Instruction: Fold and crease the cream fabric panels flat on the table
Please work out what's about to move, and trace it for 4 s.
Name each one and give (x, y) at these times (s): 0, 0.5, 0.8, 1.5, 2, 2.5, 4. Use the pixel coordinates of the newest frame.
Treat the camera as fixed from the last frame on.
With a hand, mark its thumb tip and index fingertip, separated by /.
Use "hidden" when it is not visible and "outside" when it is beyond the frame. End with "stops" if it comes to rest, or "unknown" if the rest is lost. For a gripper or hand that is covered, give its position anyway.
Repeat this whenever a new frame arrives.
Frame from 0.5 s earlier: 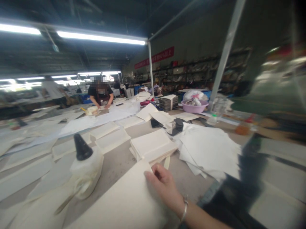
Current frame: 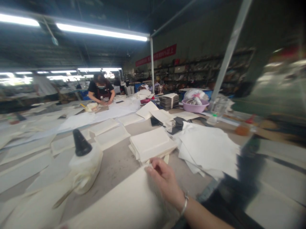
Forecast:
cream fabric panel: (123, 210) (124, 220) outside (123, 227) (118, 228) outside outside
right hand: (150, 168)/(154, 173) (151, 167)/(155, 173) (149, 169)/(156, 173) (151, 167)/(157, 171) (150, 167)/(153, 171) (152, 189)/(157, 195) (149, 174)/(154, 179)

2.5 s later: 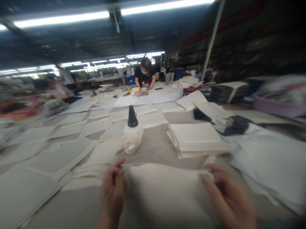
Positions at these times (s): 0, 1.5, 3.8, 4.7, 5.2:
cream fabric panel: (166, 197) (164, 196) (169, 196) (169, 184) (165, 200)
left hand: (122, 170)/(122, 176) (129, 171)/(128, 171) (131, 170)/(129, 170) unknown
right hand: (206, 178)/(212, 186) (200, 163)/(204, 170) (198, 161)/(198, 156) (195, 160)/(193, 162) (193, 161)/(194, 165)

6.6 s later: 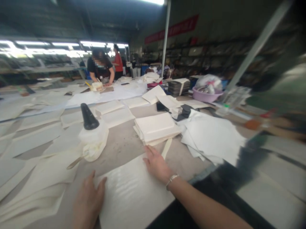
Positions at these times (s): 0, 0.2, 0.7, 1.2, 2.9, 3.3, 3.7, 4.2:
cream fabric panel: (133, 192) (130, 188) (130, 189) (131, 190) (132, 184) (129, 183) (129, 183) (134, 189)
left hand: (101, 176)/(94, 173) (109, 184)/(109, 173) (124, 191)/(122, 176) (118, 188)/(114, 176) unknown
right hand: (145, 159)/(144, 148) (129, 190)/(126, 171) (126, 189)/(125, 168) (135, 178)/(135, 159) (119, 205)/(122, 175) (133, 187)/(138, 162) (135, 177)/(144, 156) (163, 159)/(160, 161)

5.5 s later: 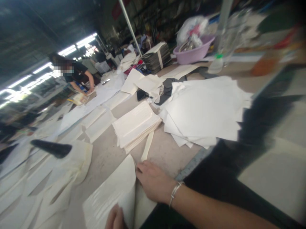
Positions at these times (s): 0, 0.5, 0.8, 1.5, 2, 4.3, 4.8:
cream fabric panel: (115, 197) (116, 197) (116, 195) (114, 195) (113, 196) (108, 204) (112, 205)
right hand: (141, 183)/(136, 176) (136, 181)/(132, 173) (137, 181)/(131, 168) (136, 180)/(131, 169) (136, 180)/(130, 170) (104, 198)/(109, 174) (112, 184)/(115, 163)

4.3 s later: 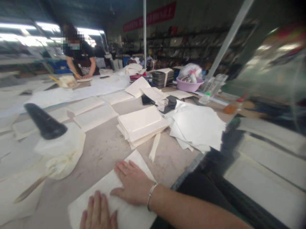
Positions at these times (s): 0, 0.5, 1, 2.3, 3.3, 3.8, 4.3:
cream fabric panel: (115, 198) (118, 200) (118, 197) (124, 215) (104, 199) (101, 198) (92, 199)
right hand: (111, 190)/(115, 166) (121, 175)/(122, 155) (117, 194)/(116, 168) (135, 162)/(137, 149) (129, 160)/(135, 166) (129, 160)/(131, 165) (126, 167)/(124, 168)

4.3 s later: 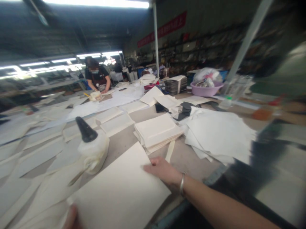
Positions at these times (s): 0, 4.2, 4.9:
cream fabric panel: (120, 191) (112, 177) (121, 183)
left hand: (82, 200)/(96, 189) (87, 196)/(96, 188) (94, 222)/(91, 192)
right hand: (145, 168)/(143, 170) (150, 167)/(146, 167) (148, 173)/(150, 177)

